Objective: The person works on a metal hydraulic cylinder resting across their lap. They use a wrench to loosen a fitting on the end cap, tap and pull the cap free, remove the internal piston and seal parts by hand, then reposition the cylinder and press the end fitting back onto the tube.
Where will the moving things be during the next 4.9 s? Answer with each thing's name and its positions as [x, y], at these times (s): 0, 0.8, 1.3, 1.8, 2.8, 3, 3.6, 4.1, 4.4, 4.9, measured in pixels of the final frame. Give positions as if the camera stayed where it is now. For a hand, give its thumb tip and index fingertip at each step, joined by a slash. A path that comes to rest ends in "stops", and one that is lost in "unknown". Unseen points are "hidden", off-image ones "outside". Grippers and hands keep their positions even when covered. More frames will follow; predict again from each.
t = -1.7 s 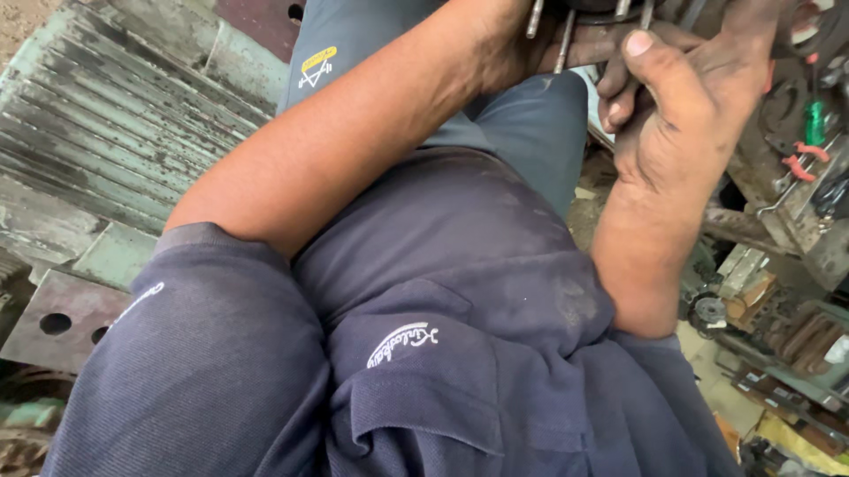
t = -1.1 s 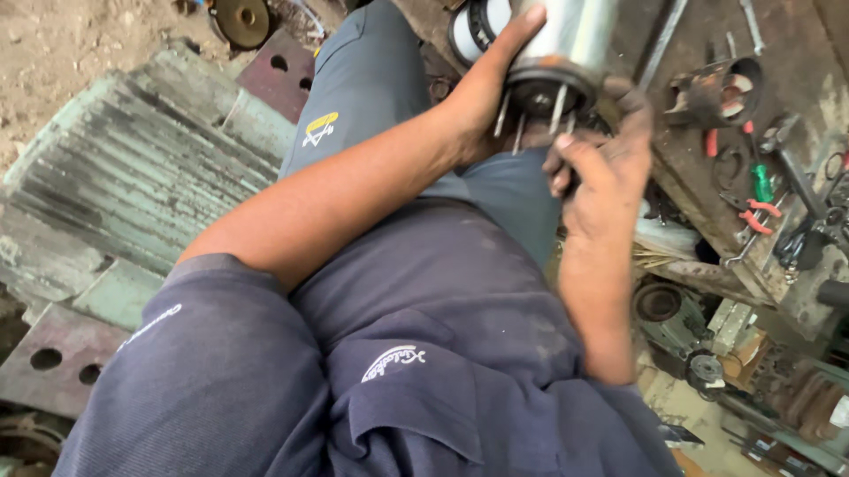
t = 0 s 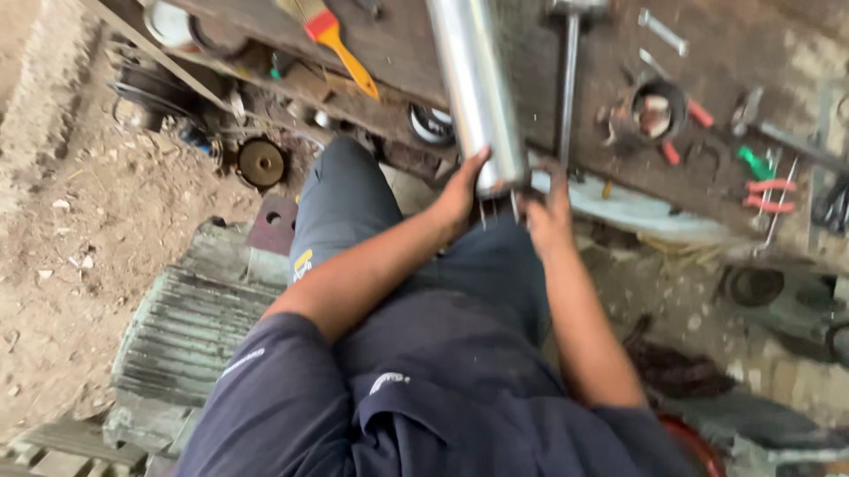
long steel cylinder with end studs: [475, 86] outside [431, 6] [416, 21] [410, 46] [411, 42] [394, 40] [397, 37] [382, 16] [388, 15]
left hand: [482, 152]/[509, 161] outside unknown
right hand: [522, 202]/[539, 166] [498, 166]/[539, 129] [458, 192]/[517, 148] [479, 202]/[534, 159] [466, 213]/[532, 186] [470, 218]/[532, 187] [466, 224]/[524, 195] [456, 214]/[526, 183] [436, 144]/[512, 105] [445, 166]/[513, 116]

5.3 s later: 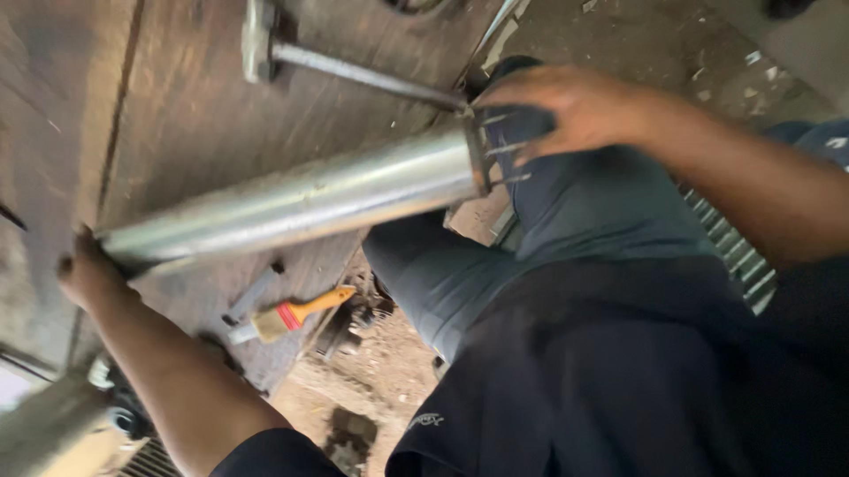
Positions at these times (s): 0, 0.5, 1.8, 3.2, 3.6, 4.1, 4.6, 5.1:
long steel cylinder with end studs: [302, 203] [300, 226] [297, 230] [319, 225] [303, 194] [297, 192] [286, 197] [292, 201]
left hand: [67, 234]/[75, 241] [48, 244]/[72, 238] [40, 256]/[65, 252] [66, 241]/[87, 236] [85, 225]/[99, 250] [78, 219]/[95, 230] [68, 228]/[79, 235] [67, 226]/[85, 226]
right hand: [526, 162]/[479, 100] [492, 169]/[440, 130] [494, 168]/[437, 134] [509, 176]/[474, 117] [453, 184]/[443, 113] [503, 182]/[506, 94] [532, 134]/[500, 86] [514, 134]/[477, 93]

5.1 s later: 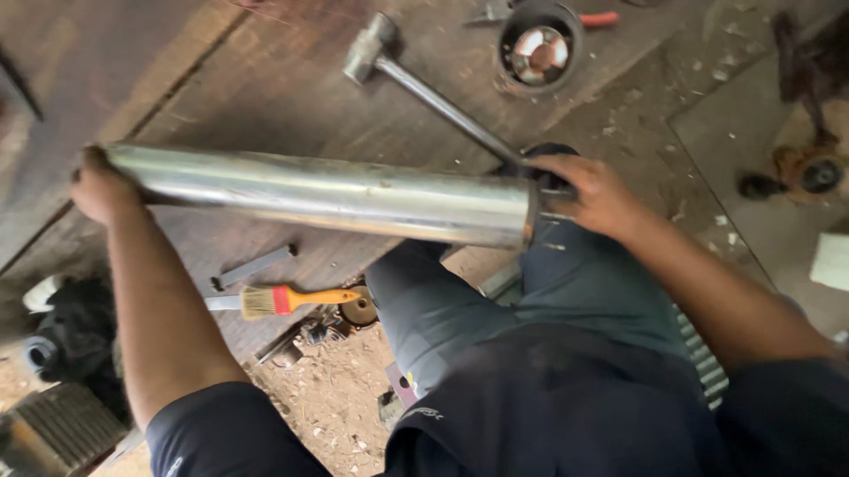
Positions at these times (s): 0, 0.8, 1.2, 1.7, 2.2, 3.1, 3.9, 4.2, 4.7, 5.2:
long steel cylinder with end studs: [325, 195] [352, 190] [346, 191] [347, 197] [347, 200] [342, 197] [357, 205] [360, 183] [335, 178] [350, 184]
left hand: [82, 136]/[97, 142] [108, 124]/[110, 142] [99, 126]/[102, 142] [94, 134]/[113, 158] [120, 117]/[121, 135] [90, 100]/[88, 133] [132, 127]/[115, 120] [153, 115]/[115, 114] [366, 148]/[345, 148] [374, 163]/[351, 148]
right hand: [546, 210]/[529, 165] [575, 229]/[556, 178] [557, 219]/[544, 183] [577, 241]/[548, 192] [556, 242]/[532, 197] [553, 243]/[528, 197] [591, 220]/[570, 174] [386, 209]/[348, 166] [68, 151]/[105, 118] [146, 159]/[122, 121]

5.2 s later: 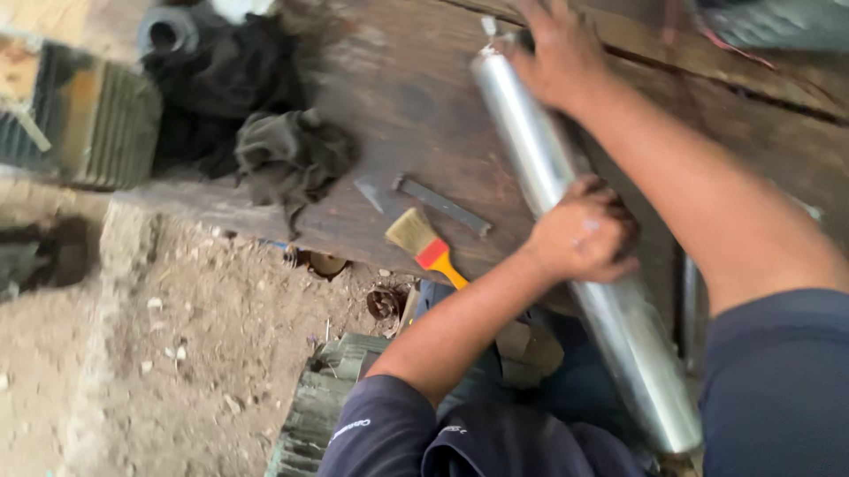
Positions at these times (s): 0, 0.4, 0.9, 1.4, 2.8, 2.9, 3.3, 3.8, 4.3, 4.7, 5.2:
long steel cylinder with end studs: [584, 252] [544, 222] [537, 230] [522, 238] [520, 236] [520, 233] [520, 234] [520, 234] [525, 238] stops
round metal disc with bored hub: hidden hidden [610, 411] [596, 420] [596, 416] [594, 412] [595, 416] [595, 419] [602, 427] stops
left hand: [630, 268]/[625, 240] [576, 202]/[576, 184] [497, 30]/outside outside outside outside outside outside outside outside outside
right hand: [490, 59]/[506, 13] [694, 430]/[703, 415] [594, 416]/[622, 393] [586, 429]/[591, 401] [566, 427]/[601, 397] [564, 425]/[597, 397] [582, 431]/[599, 404] [579, 423]/[594, 408] [580, 445]/[613, 409] [581, 443]/[608, 405] [584, 443]/[601, 411]

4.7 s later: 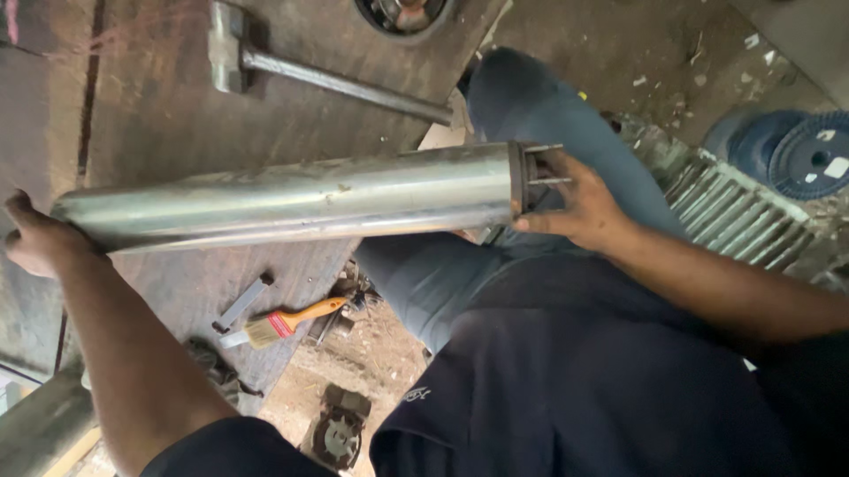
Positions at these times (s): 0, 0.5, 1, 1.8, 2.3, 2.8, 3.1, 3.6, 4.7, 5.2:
round metal disc with bored hub: [539, 180] [547, 172] [557, 167] [535, 186] [539, 181] [543, 166] [545, 169] [549, 182] [505, 179] [516, 186]
left hand: [9, 192]/[30, 207] [12, 193]/[25, 192] [11, 198]/[27, 192] [6, 201]/[26, 212] [3, 195]/[23, 202] [8, 199]/[48, 202] [6, 200]/[43, 202] [11, 215]/[38, 212] [22, 193]/[42, 199] [5, 193]/[11, 198]
right hand: [523, 228]/[524, 153] [543, 208]/[539, 152] [553, 189]/[548, 138] [526, 237]/[528, 162] [528, 227]/[527, 159] [531, 182]/[518, 145] [541, 205]/[516, 146] [530, 238]/[525, 142] [493, 196]/[486, 156] [508, 244]/[505, 148]

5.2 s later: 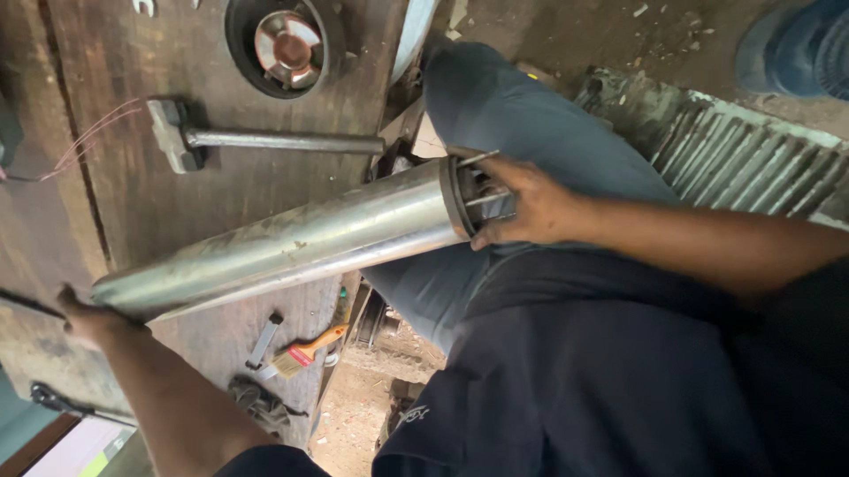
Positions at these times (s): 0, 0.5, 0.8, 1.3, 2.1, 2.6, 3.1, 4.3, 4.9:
long steel cylinder with end studs: [292, 244] [295, 242] [298, 238] [296, 234] [267, 271] [279, 255] [279, 242] [275, 251] [280, 251]
round metal disc with bored hub: [480, 188] [488, 179] [519, 169] [524, 152] [518, 184] [529, 171] [556, 111] [285, 14] hidden
left hand: [61, 286]/[71, 286] [66, 285]/[81, 281] [66, 284]/[84, 277] [66, 285]/[74, 288] [182, 279]/[142, 321] [240, 258]/[182, 285] [280, 233]/[222, 251] [309, 210]/[241, 236] [307, 217]/[240, 242]
right hand: [484, 249]/[460, 152] [493, 224]/[482, 160] [521, 207]/[507, 138] [534, 172]/[503, 130] [547, 212]/[494, 162] [563, 198]/[504, 147] [556, 152]/[537, 83] [345, 74]/outside unknown

